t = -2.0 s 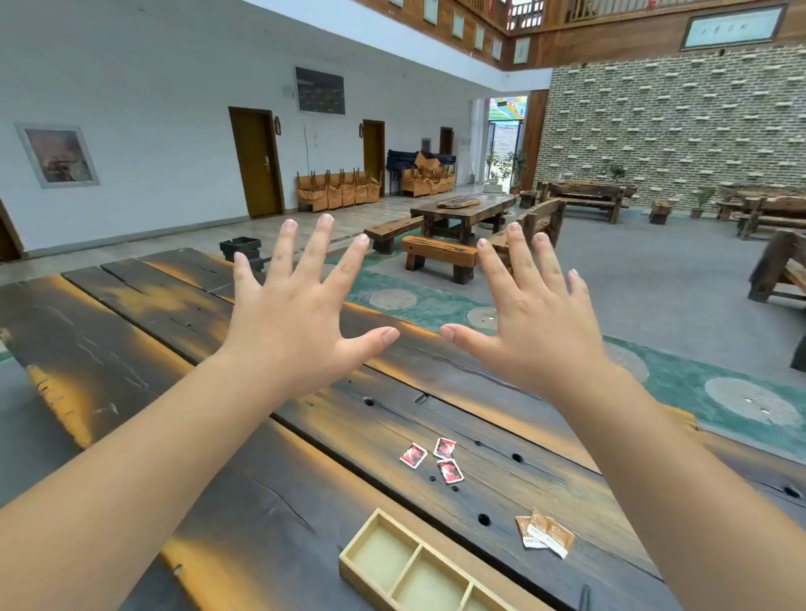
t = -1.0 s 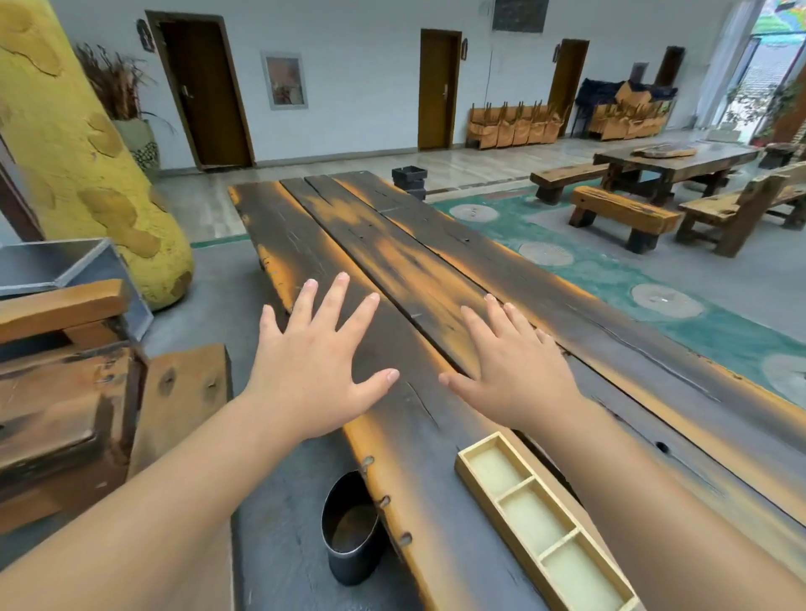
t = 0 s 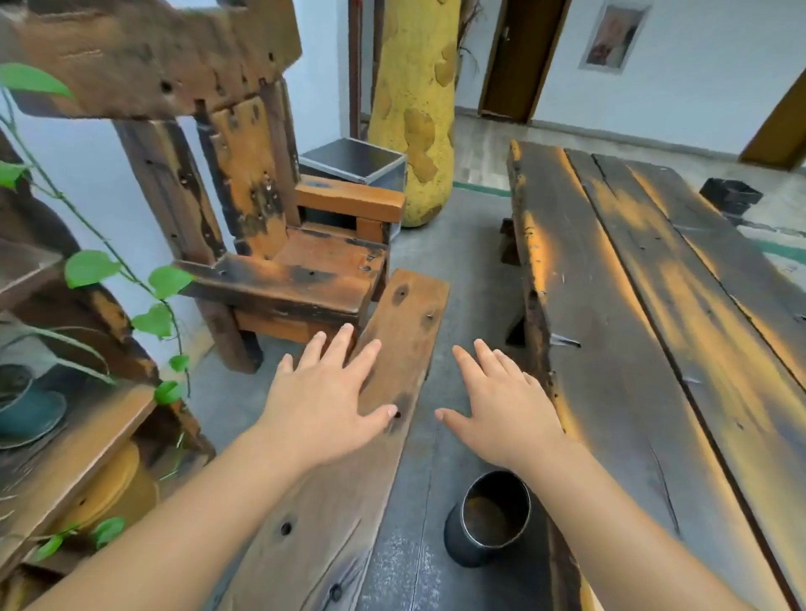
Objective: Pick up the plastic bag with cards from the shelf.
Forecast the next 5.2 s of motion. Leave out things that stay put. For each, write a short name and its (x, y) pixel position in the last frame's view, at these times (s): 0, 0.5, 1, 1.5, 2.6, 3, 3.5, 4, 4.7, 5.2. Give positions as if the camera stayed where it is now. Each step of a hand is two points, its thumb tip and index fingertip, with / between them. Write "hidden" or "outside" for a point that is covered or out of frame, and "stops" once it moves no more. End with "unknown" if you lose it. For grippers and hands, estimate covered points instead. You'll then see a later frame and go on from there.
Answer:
left hand: (396, 400)/(378, 332) (252, 511)/(192, 439) outside outside unknown
right hand: (434, 403)/(457, 339) (286, 473)/(292, 394) outside/(89, 606) outside unknown

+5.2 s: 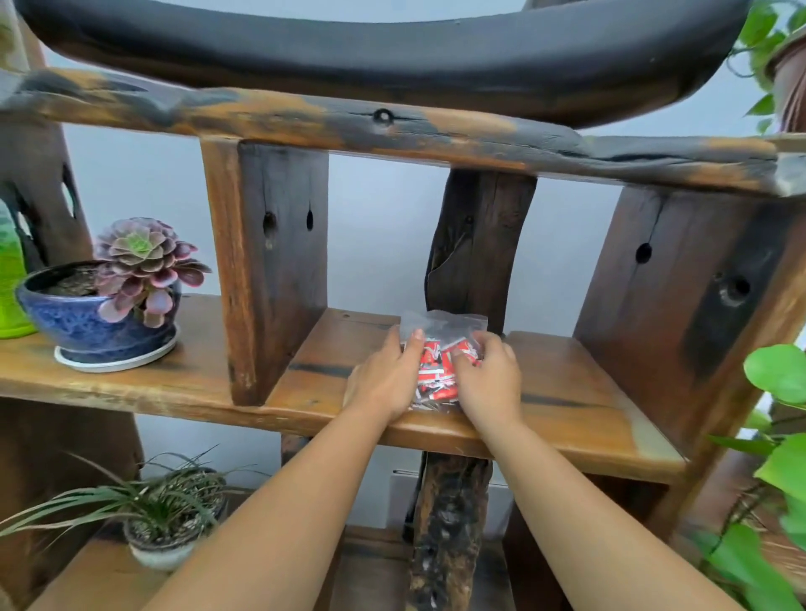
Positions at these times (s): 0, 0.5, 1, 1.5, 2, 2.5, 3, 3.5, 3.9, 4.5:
clear zip bag for red cards: (442, 359) (448, 360) (451, 345) (451, 333) (448, 350) (456, 389) (465, 558) outside outside hidden
clear zip bag of brown cards: (413, 333) (419, 326) (425, 319) (432, 312) (440, 322) (452, 359) (451, 540) outside outside hidden
bunch of red cards: (440, 372) (445, 380) (443, 378) (438, 372) (438, 377) (446, 433) outside outside outside hidden
left hand: (422, 329)/(409, 334) (442, 347)/(417, 323) (439, 365)/(407, 305) (437, 375)/(380, 293) (440, 381)/(432, 346) (446, 427)/(434, 375) outside/(451, 562) outside outside unknown
right hand: (458, 349)/(470, 335) (439, 350)/(473, 357) (441, 371)/(483, 322) (441, 389)/(475, 317) (432, 385)/(473, 326) (448, 408)/(451, 379) (455, 569)/(448, 549) outside outside unknown

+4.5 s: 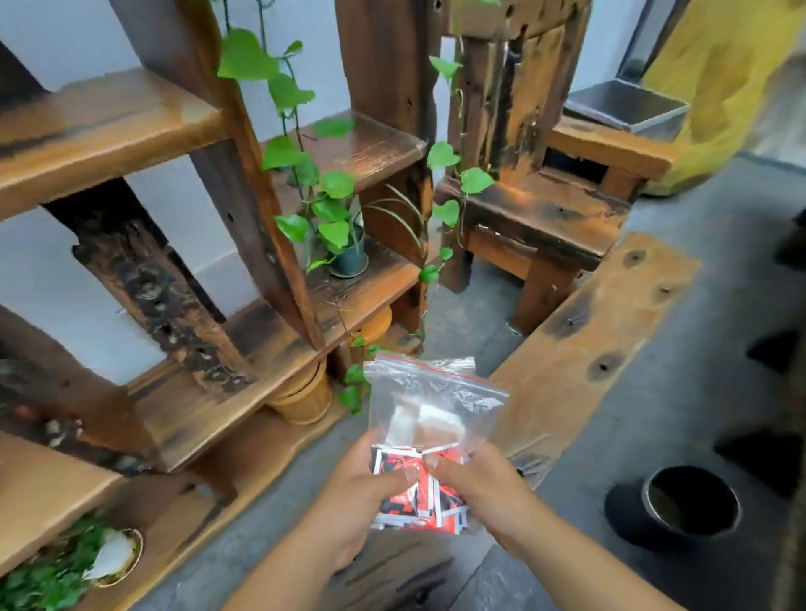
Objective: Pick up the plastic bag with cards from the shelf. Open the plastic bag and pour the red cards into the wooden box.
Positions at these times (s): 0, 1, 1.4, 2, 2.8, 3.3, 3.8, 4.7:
clear zip bag for red cards: (428, 445) outside outside outside outside outside outside outside
clear zip bag of brown cards: (422, 421) outside outside outside outside outside outside outside
bunch of red cards: (419, 489) outside outside outside outside outside outside outside
left hand: (419, 479)/(417, 435) outside outside outside outside outside outside outside
right hand: (423, 458)/(417, 448) outside outside outside outside outside outside outside

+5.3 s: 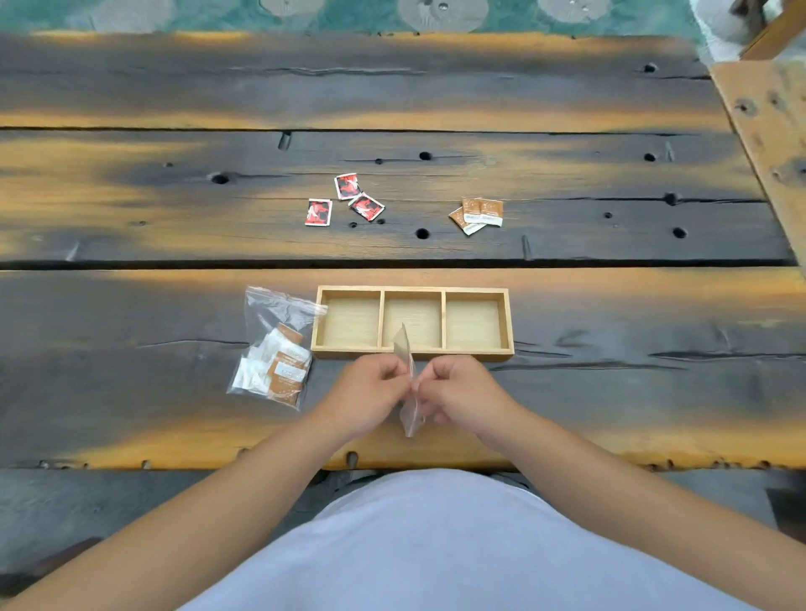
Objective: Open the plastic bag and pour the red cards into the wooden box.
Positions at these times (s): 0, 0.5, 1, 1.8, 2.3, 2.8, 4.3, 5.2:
clear zip bag for red cards: (408, 384) (415, 385) (408, 401) (412, 397) (415, 382) (412, 357) (419, 331) (417, 327)
bunch of red cards: hidden hidden (409, 405) (414, 397) (426, 414) (418, 396) (421, 372) (413, 320)
left hand: (407, 384)/(407, 395) (411, 381)/(407, 388) (382, 394)/(417, 392) (376, 394)/(363, 379) (407, 412)/(373, 338) (430, 388)/(419, 329) (410, 345)/(420, 338) (407, 345)/(425, 337)
right hand: (420, 391)/(422, 396) (426, 386)/(429, 390) (434, 404)/(398, 396) (453, 384)/(447, 376) (414, 382)/(423, 382) (411, 313)/(423, 304) (433, 341)/(432, 356) (443, 338)/(429, 335)

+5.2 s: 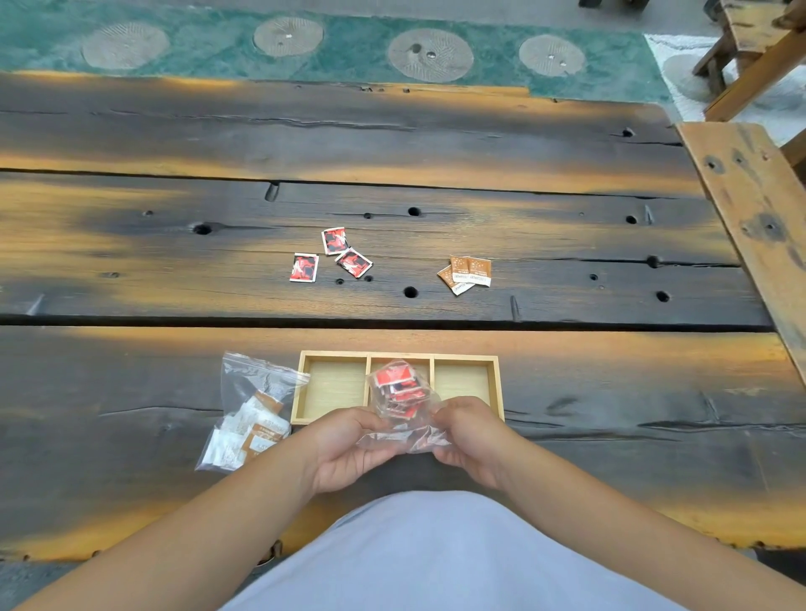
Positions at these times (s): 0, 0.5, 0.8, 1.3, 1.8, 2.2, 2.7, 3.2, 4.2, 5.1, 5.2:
clear zip bag for red cards: (405, 411) (406, 416) (409, 432) (432, 471) (469, 447) (480, 454) (551, 431) (567, 427) (555, 428) (562, 426) (562, 426)
left hand: (395, 433)/(414, 421) (395, 433)/(420, 422) (396, 458)/(417, 425) (428, 504)/(436, 438) (472, 501)/(464, 412) (462, 415)/(456, 404) (542, 371)/(540, 380) (559, 452)/(565, 422) (546, 474)/(554, 410) (482, 389)/(472, 384) (473, 379)/(475, 382)
right hand: (433, 423)/(419, 420) (431, 418)/(420, 414) (437, 434)/(422, 426) (466, 475)/(447, 459) (504, 458)/(486, 441) (519, 460)/(507, 439) (581, 473)/(604, 488) (588, 465)/(608, 468) (572, 474)/(566, 397) (515, 410)/(507, 390) (495, 399)/(488, 386)

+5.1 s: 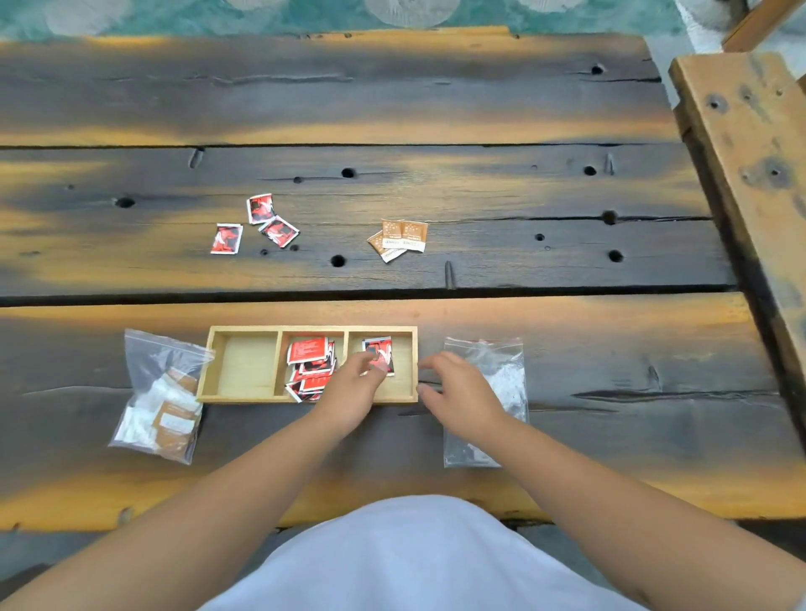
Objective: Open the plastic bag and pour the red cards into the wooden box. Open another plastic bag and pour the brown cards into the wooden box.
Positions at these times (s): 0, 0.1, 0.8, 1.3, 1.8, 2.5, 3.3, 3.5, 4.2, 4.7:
clear zip bag of brown cards: (161, 397) (161, 397) (161, 397) (161, 397) (161, 397) (165, 406) (169, 450) (192, 460) (300, 478) (292, 483)
red card: (379, 357) (379, 357) (377, 353) (347, 355) (318, 366) stops
left hand: (385, 362)/(383, 357) (375, 352)/(384, 355) (365, 326)/(379, 346) (342, 361)/(350, 360) (218, 397)/(214, 369) (124, 362)/(154, 327) (133, 437)/(117, 458) (158, 452)/(144, 468) (283, 469)/(289, 477) (272, 481)/(274, 490)
right hand: (420, 384)/(419, 363) (398, 373)/(398, 358) (369, 357)/(374, 359) (344, 360)/(349, 347) (315, 384)/(324, 363) (169, 361)/(182, 330) (142, 459)/(120, 474) (164, 466)/(147, 486) (283, 491)/(274, 500) (273, 503)/(262, 511)

